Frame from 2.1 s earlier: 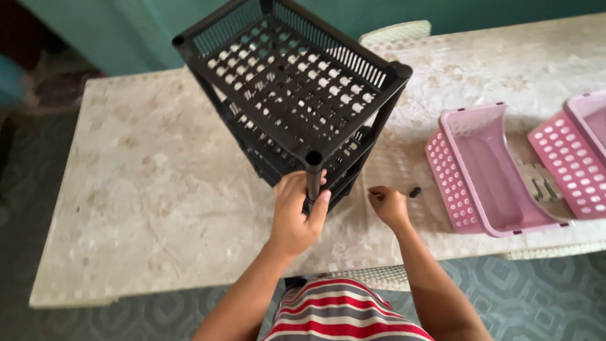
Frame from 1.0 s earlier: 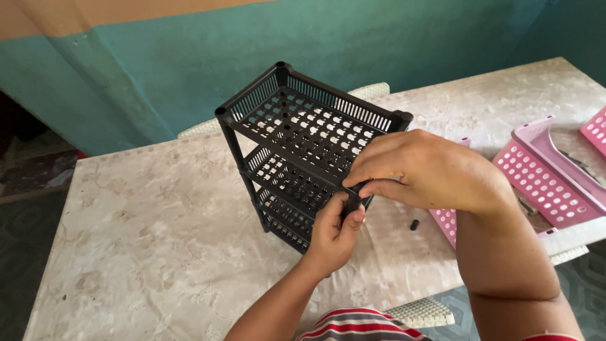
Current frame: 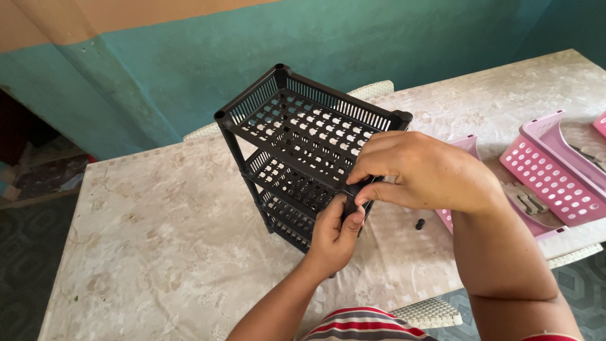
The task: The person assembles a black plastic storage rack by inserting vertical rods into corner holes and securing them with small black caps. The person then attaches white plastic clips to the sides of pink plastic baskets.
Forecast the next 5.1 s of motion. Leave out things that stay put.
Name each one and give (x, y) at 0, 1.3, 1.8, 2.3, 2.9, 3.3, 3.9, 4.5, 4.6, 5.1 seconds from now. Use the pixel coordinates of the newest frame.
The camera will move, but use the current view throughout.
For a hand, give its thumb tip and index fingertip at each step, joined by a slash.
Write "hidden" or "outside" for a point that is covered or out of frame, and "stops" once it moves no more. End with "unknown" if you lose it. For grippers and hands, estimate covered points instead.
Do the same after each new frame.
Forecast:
black plastic storage rack: (308, 161) (307, 161) (304, 156) (288, 159) (269, 163) (283, 165) (283, 165) (283, 165) (347, 142) (362, 145)
small black cap: (352, 189) hidden (342, 202) (376, 154) hidden hidden (382, 125) (382, 125) (460, 98) (473, 99)
small black cap: (419, 226) (419, 226) (419, 226) (419, 226) (419, 226) (388, 224) (375, 235) (291, 188) (276, 209) (287, 236)
left hand: (363, 212)/(359, 215) (356, 225)/(356, 221) (310, 216)/(304, 202) (237, 197)/(232, 197) (274, 257)/(254, 255) (327, 298)/(317, 289) (335, 284)/(332, 274) (293, 227)/(284, 206) (312, 224)/(302, 195) (336, 206)/(325, 183)
right hand: (359, 205)/(355, 182) (332, 220)/(349, 197) (331, 235)/(375, 209) (356, 202)/(355, 186) (369, 230)/(378, 211) (387, 243)/(392, 233) (373, 244)/(372, 244) (348, 205)/(340, 185) (333, 199)/(325, 176) (343, 191)/(327, 172)

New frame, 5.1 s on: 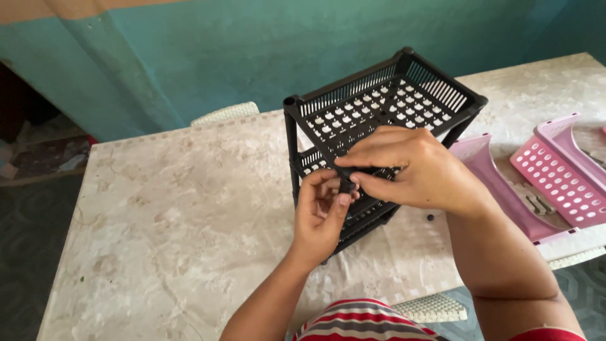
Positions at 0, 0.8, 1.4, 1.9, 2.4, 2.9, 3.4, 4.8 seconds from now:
black plastic storage rack: (374, 137) (373, 139) (374, 139) (375, 136) (374, 131) (365, 125) (313, 142) (338, 145)
small black cap: (482, 100) (477, 107) (476, 106) (481, 105) (480, 103) (469, 105) hidden (302, 61)
small black cap: (345, 170) (358, 145) (361, 149) (363, 152) (362, 115) (333, 130) (325, 134) (393, 132)
small black cap: (430, 218) (430, 218) (430, 218) (430, 218) (430, 218) (430, 218) (430, 218) (357, 267)
left hand: (346, 196)/(336, 174) (345, 199)/(335, 175) (346, 202)/(336, 179) (346, 203)/(337, 181) (341, 202)/(332, 182) (327, 202)/(328, 188) (319, 217)/(312, 208) (293, 191)/(286, 178)
right hand: (356, 179)/(342, 159) (348, 183)/(351, 163) (351, 186)/(346, 168) (352, 188)/(352, 166) (344, 208)/(346, 175) (317, 184)/(333, 173) (309, 234)/(316, 208) (359, 276)/(349, 269)

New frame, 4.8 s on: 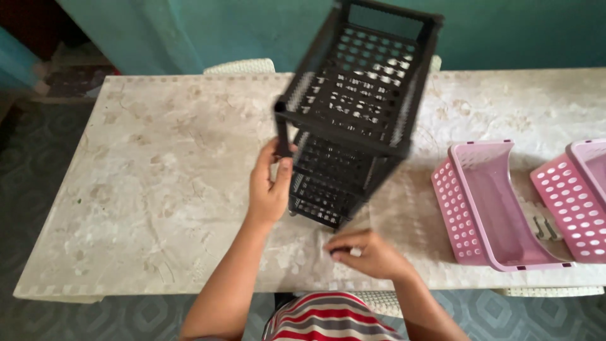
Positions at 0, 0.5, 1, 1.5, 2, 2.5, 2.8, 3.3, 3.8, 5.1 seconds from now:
black plastic storage rack: (350, 118) (355, 104) (362, 104) (360, 113) (366, 114) (361, 112) (363, 114) (363, 116) (361, 121) (336, 132)
small black cap: (340, 4) outside outside outside outside outside outside (385, 0) (384, 7) hidden
small black cap: (401, 150) (447, 100) (458, 124) (450, 132) (453, 138) (450, 138) (452, 139) (454, 146) (452, 149) (387, 160)
small black cap: (333, 251) (355, 207) (337, 142) (319, 154) (314, 158) (315, 158) (317, 156) (316, 164) hidden (259, 114)
left hand: (289, 158)/(286, 141) (324, 179)/(321, 163) (327, 183)/(328, 164) (325, 177)/(333, 160) (323, 176)/(329, 159) (323, 180)/(330, 161) (324, 183)/(331, 162) (325, 187)/(334, 168) (320, 191)/(329, 175) (264, 187)/(263, 174)
right hand: (336, 255)/(328, 246) (359, 212)/(351, 197) (341, 157)/(333, 130) (327, 160)/(322, 137) (322, 163)/(316, 145) (322, 170)/(316, 148) (323, 168)/(320, 146) (320, 171)/(320, 154) (304, 177)/(314, 152) (322, 221)/(329, 208)

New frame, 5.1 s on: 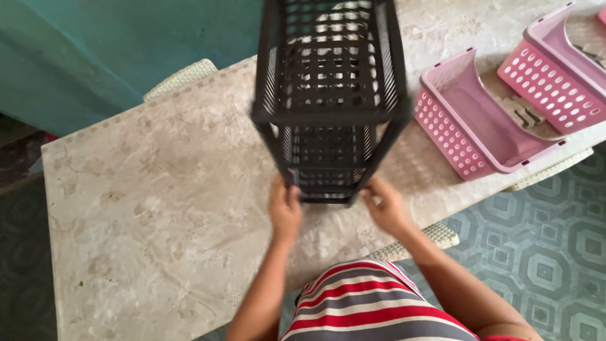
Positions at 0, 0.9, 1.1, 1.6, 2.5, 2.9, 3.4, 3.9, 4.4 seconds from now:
black plastic storage rack: (329, 104) (328, 97) (339, 95) (320, 105) (337, 82) stops
pink plastic basket: (478, 121) (478, 121) (478, 121) (478, 121) (478, 121) (489, 67) (482, 55) (482, 64) (464, 71)
left hand: (295, 186)/(288, 173) (292, 198)/(287, 191) (291, 198)/(287, 191) (287, 201)/(283, 196) (406, 195)/(386, 177) (443, 148)/(418, 131) (417, 127)/(392, 121) (473, 126)/(434, 149) (467, 126)/(430, 141)
right hand: (362, 194)/(362, 179) (367, 161)/(371, 144) (377, 177)/(382, 164) (364, 174)/(368, 166) (478, 184)/(473, 172) (511, 171)/(531, 153) (517, 140)/(514, 123) (519, 125)/(511, 115) (502, 123)/(510, 119)

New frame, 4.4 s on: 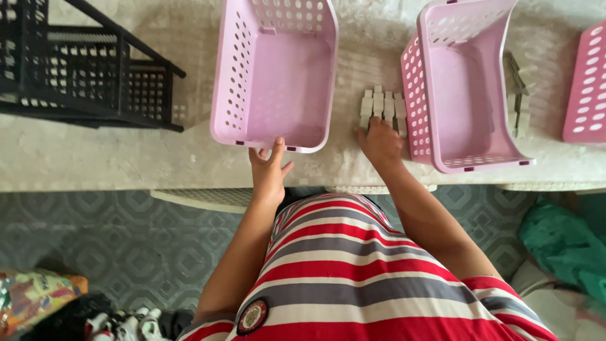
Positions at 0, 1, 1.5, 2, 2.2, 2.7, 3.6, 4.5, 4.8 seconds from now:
pink plastic basket: (276, 76) (251, 73) (251, 73) (251, 73) (251, 73) (255, 75) (259, 69) (266, 74) (246, 79)
white plastic clip: (365, 111) (334, 130) (324, 136) (317, 141) (316, 143) (306, 146) (303, 156) (261, 159) (223, 153)
left hand: (280, 140)/(256, 137) (285, 163)/(264, 126) (279, 159)/(288, 146) (278, 157)/(271, 134) (278, 161)/(270, 133) (289, 162)/(281, 137) (289, 159)/(288, 145) (271, 156)/(261, 151) (233, 153)/(200, 137)
right hand: (358, 130)/(373, 126) (336, 128)/(337, 116) (323, 141)/(316, 121) (306, 151)/(309, 132) (303, 151)/(307, 132) (281, 150)/(286, 132) (286, 160)/(287, 143) (304, 157)/(308, 134) (325, 133)/(329, 110)

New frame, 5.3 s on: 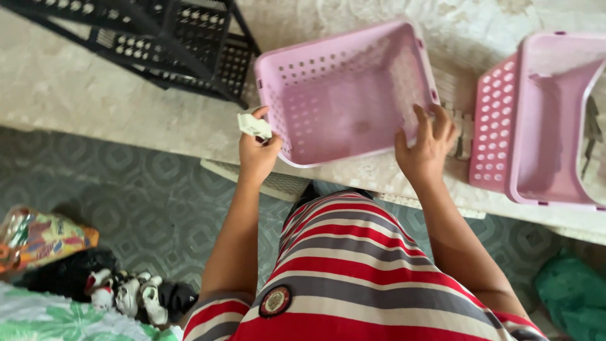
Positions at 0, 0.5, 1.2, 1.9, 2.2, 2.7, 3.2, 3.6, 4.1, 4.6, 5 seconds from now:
pink plastic basket: (346, 95) (349, 116) (354, 116) (359, 116) (360, 116) (360, 120) (359, 120) (360, 124) (358, 126) (351, 120) (353, 118)
white plastic clip: (254, 126) (253, 115) (255, 111) (253, 112) (255, 114) (255, 112) (260, 120) (248, 126) (243, 114) (243, 118) (257, 115)
left hand: (278, 135)/(269, 108) (276, 127)/(261, 107) (265, 118)/(261, 105) (263, 117)/(258, 105) (264, 119)/(260, 108) (264, 115)/(267, 110) (275, 118)/(275, 119) (264, 102)/(268, 114) (246, 96)/(238, 88) (247, 103)/(237, 89) (280, 105)/(267, 117)
right hand: (402, 133)/(417, 109) (422, 145)/(424, 120) (324, 180)/(316, 154) (330, 177)/(318, 158) (331, 175)/(318, 158) (332, 176)/(318, 160) (292, 158)/(292, 110) (268, 146)/(267, 100) (267, 153)/(270, 102) (273, 149)/(267, 134) (289, 146)/(281, 124)

